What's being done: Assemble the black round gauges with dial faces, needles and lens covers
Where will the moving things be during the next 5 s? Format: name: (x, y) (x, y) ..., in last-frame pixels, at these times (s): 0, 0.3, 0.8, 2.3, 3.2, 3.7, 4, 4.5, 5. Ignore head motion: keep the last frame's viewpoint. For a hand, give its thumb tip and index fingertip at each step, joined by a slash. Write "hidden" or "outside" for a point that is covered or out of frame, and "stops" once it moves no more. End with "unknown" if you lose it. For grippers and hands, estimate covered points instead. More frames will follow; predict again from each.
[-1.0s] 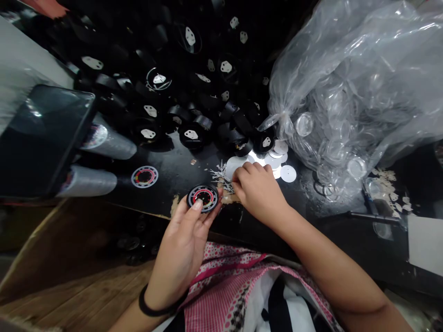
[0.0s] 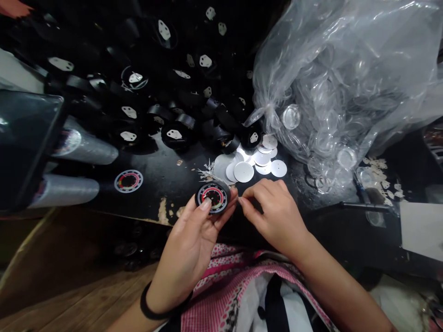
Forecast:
black round gauge with dial face: (212, 197) (233, 188) (242, 192) (265, 202) (265, 199) (267, 202) (270, 204) (265, 200) (272, 195)
thin black pressing tool: (365, 207) (365, 207) (365, 207) (354, 202) hidden hidden (296, 204) (373, 202) (361, 205)
small white gauge needle: hidden hidden (243, 198) (264, 201) (265, 202) (266, 202) (269, 203) (264, 199) (270, 196)
left hand: (209, 194)/(219, 189) (228, 189)/(226, 174) (245, 197)/(242, 184) (263, 201)/(268, 200) (271, 199)/(272, 200) (267, 197)/(271, 200) (266, 198)/(271, 199) (257, 195)/(267, 198) (268, 190)/(266, 184)
right hand: (240, 197)/(245, 203) (245, 198)/(245, 206) (253, 197)/(252, 205) (376, 197)/(369, 189) (283, 201)/(275, 217) (264, 211)/(272, 224) (329, 212)/(328, 240) (396, 194)/(384, 190) (298, 200)/(288, 199)

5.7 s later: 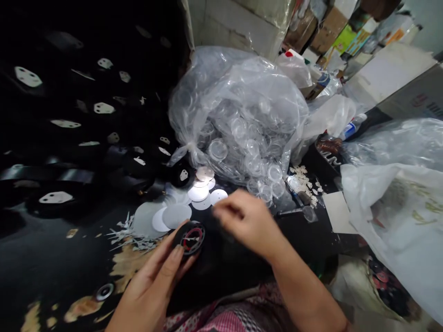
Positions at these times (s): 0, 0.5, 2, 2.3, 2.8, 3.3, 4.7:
black round gauge housing: (56, 199) (56, 199) (56, 199) (47, 207) (103, 263) (125, 262) (165, 257)
round printed dial face: hidden hidden hidden (173, 217) (181, 208) (172, 238) (168, 262)
right hand: (221, 202)/(219, 202) (264, 163)/(263, 148) (148, 267)/(154, 278) (178, 228)/(179, 218) (182, 203)/(175, 202) (178, 235)/(167, 223) (179, 247)/(184, 249)

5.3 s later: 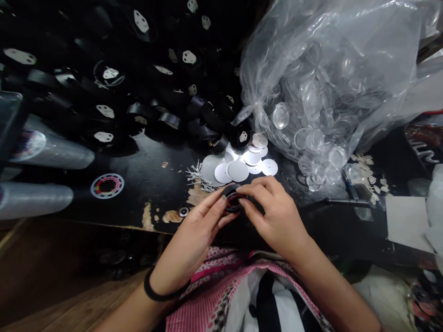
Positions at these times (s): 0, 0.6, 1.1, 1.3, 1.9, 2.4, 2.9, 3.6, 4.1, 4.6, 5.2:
black round gauge housing: (232, 198) (236, 196) (237, 198) (236, 199) (233, 203) (184, 203) (192, 191) (226, 194) (224, 200) (254, 202) (252, 195)
round printed dial face: (233, 201) (238, 198) (238, 201) (238, 202) (233, 206) (184, 203) (192, 192) (228, 196) (226, 205) (254, 202) (252, 193)
small white gauge needle: hidden hidden hidden hidden hidden hidden hidden (230, 199) (242, 200) (253, 201) (255, 199)
left hand: (230, 194)/(233, 186) (227, 193)/(235, 186) (230, 197)/(234, 186) (229, 199)/(232, 187) (236, 207)/(234, 193) (184, 201)/(187, 196) (190, 190)/(196, 182) (230, 199)/(226, 189) (227, 205)/(223, 195) (245, 196)/(255, 199) (257, 196)/(261, 193)
right hand: (244, 199)/(237, 193) (244, 190)/(248, 191) (241, 192)/(250, 194) (240, 194)/(248, 195) (239, 201)/(246, 196) (219, 184)/(221, 185) (222, 191)/(226, 196) (237, 197)/(238, 204) (230, 207)/(237, 218) unknown

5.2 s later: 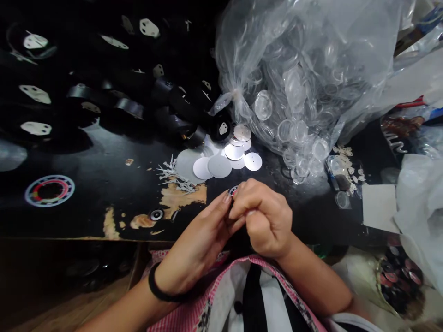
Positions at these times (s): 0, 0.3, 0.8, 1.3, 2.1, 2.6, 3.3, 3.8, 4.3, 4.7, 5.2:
black round gauge housing: (233, 194) (239, 198) (240, 199) (246, 197) (228, 189) (235, 188) (230, 206) (198, 209) (201, 223) (184, 234) hidden
round printed dial face: (233, 192) (239, 198) (240, 199) (247, 198) (230, 192) (235, 188) (218, 200) (199, 213) hidden hidden hidden
small white gauge needle: (237, 197) (238, 196) (238, 198) (243, 198) (229, 191) (234, 187) hidden hidden hidden hidden hidden
clear round lens cover: hidden hidden hidden hidden hidden (248, 170) (232, 208) (199, 212) (199, 224) hidden hidden
left hand: (239, 195)/(243, 191) (238, 195)/(243, 193) (230, 194)/(240, 194) (237, 192)/(241, 184) (225, 190)/(225, 182) (223, 184)/(233, 182) (237, 211)/(236, 186) (191, 205)/(195, 185) (181, 195)/(204, 212) (163, 208)/(181, 234) (137, 128)/(139, 109)

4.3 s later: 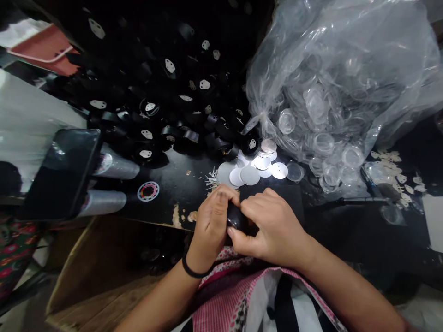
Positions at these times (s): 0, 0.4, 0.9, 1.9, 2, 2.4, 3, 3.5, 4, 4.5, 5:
black round gauge housing: (236, 217) (224, 225) hidden hidden hidden hidden hidden hidden hidden hidden hidden
black round gauge housing: hidden hidden hidden (213, 186) (219, 191) (226, 188) (245, 192) (247, 201) (203, 195) (195, 202) (203, 196)
round printed dial face: hidden hidden hidden (236, 183) (241, 184) (254, 185) (249, 195) (247, 203) (203, 195) (195, 202) (203, 197)
left hand: (223, 193)/(238, 209) (211, 203)/(222, 226) (192, 149)/(194, 135) (199, 179)/(220, 175) (205, 181)/(223, 177) (210, 179)/(227, 176) (241, 192)/(243, 181) (247, 204)/(247, 189) (204, 193)/(206, 187) (196, 201)/(197, 196) (199, 196)/(203, 189)
right hand: (228, 225)/(248, 229) (218, 241)/(240, 239) (231, 216)/(237, 222) (243, 186)/(237, 181) (243, 189)/(238, 184) (256, 183)/(254, 167) (251, 187)/(251, 188) (248, 197)/(257, 194) (241, 186)/(235, 180) (228, 188)/(229, 189) (225, 195)/(228, 196)

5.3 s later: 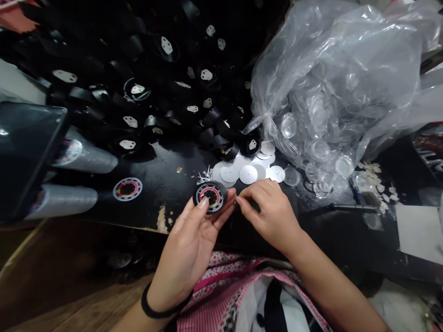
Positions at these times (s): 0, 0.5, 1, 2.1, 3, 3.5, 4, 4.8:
black round gauge housing: (210, 196) (238, 192) (239, 201) (260, 207) (264, 201) (264, 203) (265, 205) (269, 209)
round printed dial face: (210, 197) (240, 195) (243, 206) (260, 207) (264, 199) (264, 202) (265, 205) (268, 210)
thin black pressing tool: (355, 208) (355, 208) (355, 208) (355, 206) hidden hidden hidden (346, 205)
small white gauge needle: (235, 198) (242, 198) (243, 210) (259, 207) hidden hidden hidden (268, 212)
left hand: (207, 194)/(216, 189) (242, 198)/(239, 184) (243, 210)/(241, 196) (258, 202)/(264, 206) (268, 203)/(273, 206) (266, 201)/(271, 202) (269, 205)/(269, 205) (265, 206)/(268, 199)
right hand: (238, 198)/(240, 204) (249, 197)/(248, 204) (252, 208)/(256, 218) (375, 201)/(367, 195) (282, 212)/(272, 228) (278, 211)/(274, 226) (273, 207)/(266, 219) (366, 208)/(367, 210)

